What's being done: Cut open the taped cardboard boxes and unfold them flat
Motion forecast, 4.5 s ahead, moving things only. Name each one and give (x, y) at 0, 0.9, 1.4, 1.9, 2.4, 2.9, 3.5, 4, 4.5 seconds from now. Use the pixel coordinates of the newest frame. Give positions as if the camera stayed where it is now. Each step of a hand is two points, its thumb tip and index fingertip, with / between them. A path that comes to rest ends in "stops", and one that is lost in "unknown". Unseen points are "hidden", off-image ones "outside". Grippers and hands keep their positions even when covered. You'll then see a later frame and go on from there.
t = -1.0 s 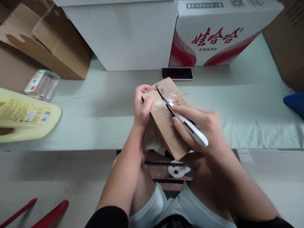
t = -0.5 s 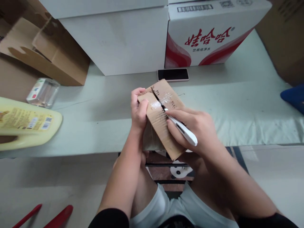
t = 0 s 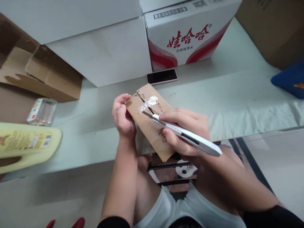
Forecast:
small taped brown cardboard box: (152, 122) (139, 126) (131, 130) (154, 99) (151, 96) (157, 104) (141, 103) (152, 99) outside
white utility knife: (186, 135) (186, 109) (180, 106) stops
right hand: (165, 129)/(158, 125) (184, 114)/(176, 110) (174, 135)/(158, 115) (169, 120)/(171, 106) (183, 102)/(177, 106) (191, 100)/(188, 104) (190, 97)/(191, 93) (194, 104)/(197, 110) (299, 76)/outside

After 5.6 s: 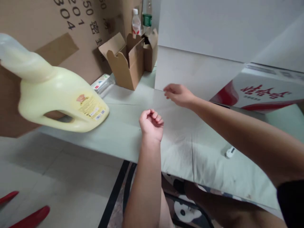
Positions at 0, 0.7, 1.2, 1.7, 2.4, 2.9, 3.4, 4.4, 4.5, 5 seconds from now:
brown cardboard box with torn flaps: (125, 61) (161, 97) (219, 139) (230, 143) (225, 146) (229, 151) (232, 151) (237, 152) stops
left hand: (151, 111)/(151, 112) (113, 119)/(115, 120) (197, 123)/(204, 117) unknown
right hand: (165, 94)/(163, 92) (187, 102)/(188, 108) (263, 156)/(275, 152) (294, 170)/(281, 158) (290, 169)/(282, 167) (286, 171)/(276, 166) (286, 171)/(274, 166) (287, 171)/(277, 166) stops

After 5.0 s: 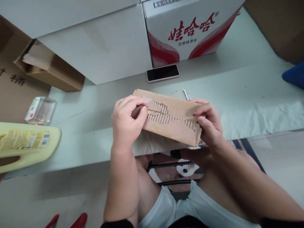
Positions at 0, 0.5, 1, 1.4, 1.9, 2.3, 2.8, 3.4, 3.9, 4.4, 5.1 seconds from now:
left hand: (142, 107)/(147, 106) (140, 107)/(144, 110) (139, 107)/(143, 109) (128, 103)/(134, 106) (149, 121)/(152, 124) (157, 116)/(160, 118) (169, 125)/(172, 124) (172, 130)/(171, 132) (164, 126)/(170, 130) (168, 130)/(168, 136) (164, 129)/(162, 137)
right hand: (198, 118)/(194, 116) (197, 121)/(193, 119) (197, 120)/(193, 119) (197, 120)/(192, 118) (205, 124)/(199, 123) (171, 127)/(168, 121) (174, 124)/(176, 127) (174, 124)/(177, 129) (175, 126)/(175, 130) (174, 127)/(175, 130) (174, 129)/(177, 133)

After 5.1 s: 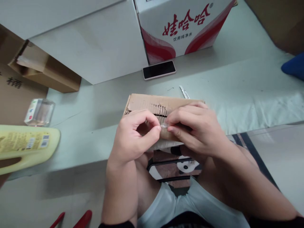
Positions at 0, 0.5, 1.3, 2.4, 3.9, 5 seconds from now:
left hand: (157, 126)/(155, 134) (161, 130)/(161, 137) (159, 128)/(157, 136) (162, 122)/(164, 128) (158, 124)/(158, 131) (161, 121)/(160, 129)
right hand: (167, 126)/(171, 130) (171, 130)/(169, 130) (173, 124)/(172, 129) (169, 123)/(168, 129) (169, 124)/(171, 130) (171, 122)/(172, 128)

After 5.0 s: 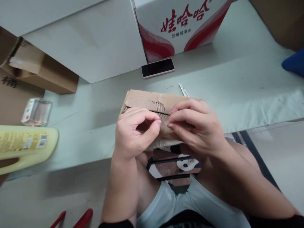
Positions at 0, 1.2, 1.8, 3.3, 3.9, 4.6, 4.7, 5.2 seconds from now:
left hand: (159, 120)/(158, 128) (163, 123)/(162, 115) (157, 114)/(154, 110) (160, 121)/(158, 126) (160, 122)/(158, 129) (159, 120)/(155, 124) (159, 120)/(157, 123) (160, 119)/(162, 123)
right hand: (169, 121)/(170, 126) (168, 125)/(157, 119) (168, 128)/(155, 118) (167, 122)/(165, 125) (170, 122)/(169, 129) (166, 125)/(168, 125) (167, 123)/(168, 126) (169, 123)/(170, 129)

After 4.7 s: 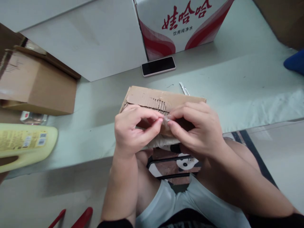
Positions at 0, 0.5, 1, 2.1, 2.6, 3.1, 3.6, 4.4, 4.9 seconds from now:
left hand: (160, 118)/(158, 122) (162, 117)/(164, 121) (160, 117)/(163, 123) (162, 119)/(161, 107) (159, 117)/(159, 112) (159, 117)/(159, 116) (161, 117)/(160, 117) (160, 119)/(159, 120) (162, 119)/(161, 128)
right hand: (168, 121)/(170, 125) (170, 121)/(172, 127) (171, 119)/(170, 125) (172, 115)/(170, 121) (171, 119)/(169, 124) (173, 121)/(175, 124) (167, 122)/(171, 122) (176, 118)/(175, 124) (172, 120)/(170, 125)

